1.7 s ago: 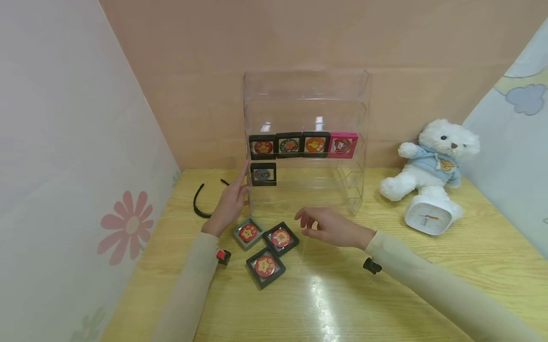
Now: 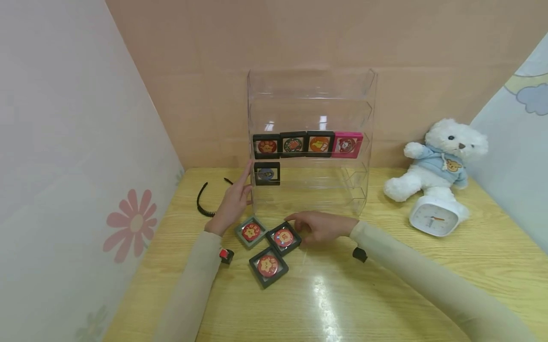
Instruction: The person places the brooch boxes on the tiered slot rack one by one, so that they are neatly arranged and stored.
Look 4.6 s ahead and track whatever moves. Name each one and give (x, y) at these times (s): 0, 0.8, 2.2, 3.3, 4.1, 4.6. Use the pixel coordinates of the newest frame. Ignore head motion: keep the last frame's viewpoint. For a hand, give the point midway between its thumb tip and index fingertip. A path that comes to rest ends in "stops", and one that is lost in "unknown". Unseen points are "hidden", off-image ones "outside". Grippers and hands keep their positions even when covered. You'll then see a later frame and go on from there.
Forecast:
black brooch box with red and pink badge: (283, 238) (293, 234) (298, 232) (301, 186) (297, 168) (294, 171)
right hand: (297, 235) (305, 235) (312, 225) (320, 181) (313, 164) (309, 167)

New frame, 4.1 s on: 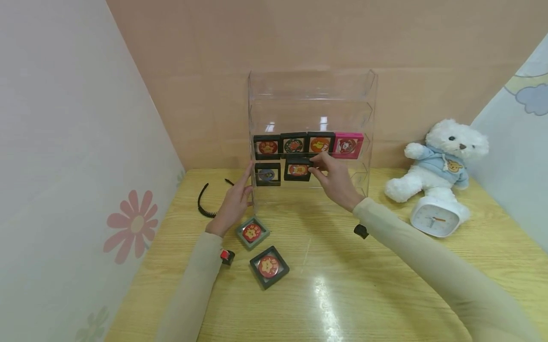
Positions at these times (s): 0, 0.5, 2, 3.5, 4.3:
right hand: (314, 165) (310, 168) (315, 166) (320, 257) (300, 264)

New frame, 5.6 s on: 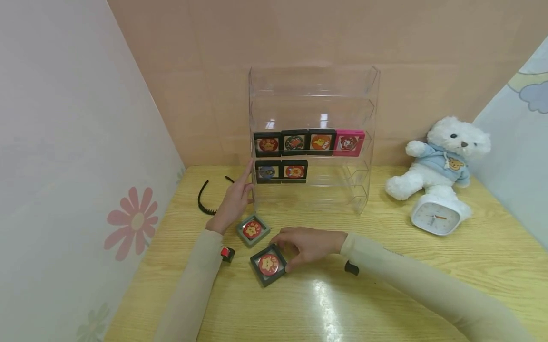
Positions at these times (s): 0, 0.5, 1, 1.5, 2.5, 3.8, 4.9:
black brooch box with red and yellow star badge: (270, 265) (274, 265) (278, 263) (283, 262) (318, 197) (320, 171) (321, 173)
right hand: (281, 262) (286, 262) (292, 261) (296, 255) (337, 193) (337, 165) (336, 167)

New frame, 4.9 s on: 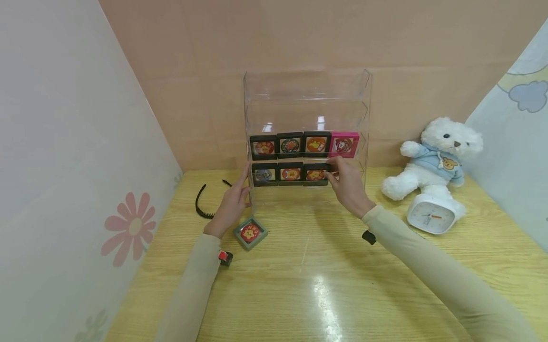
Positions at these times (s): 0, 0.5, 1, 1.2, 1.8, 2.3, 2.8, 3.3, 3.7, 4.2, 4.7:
right hand: (331, 168) (328, 172) (306, 209) (303, 221) (294, 238) (280, 241) (267, 245) (260, 242) (260, 238) (266, 240) (268, 238)

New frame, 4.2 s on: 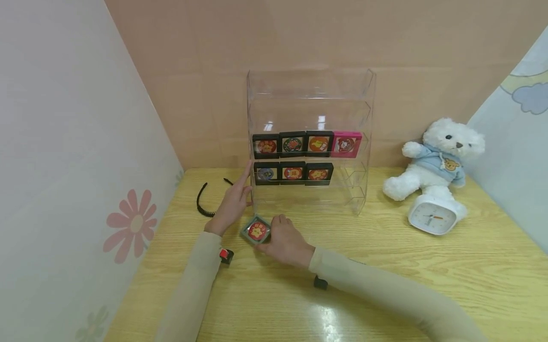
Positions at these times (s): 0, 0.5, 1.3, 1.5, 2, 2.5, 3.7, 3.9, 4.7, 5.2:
grey-green brooch box with red badge: (257, 231) (261, 230) (270, 225) (271, 225) (271, 225) (286, 219) (349, 170) (355, 162) (350, 163) (347, 170)
right hand: (267, 238) (270, 237) (283, 230) (284, 229) (284, 223) (300, 215) (373, 163) (378, 155) (370, 155) (364, 163)

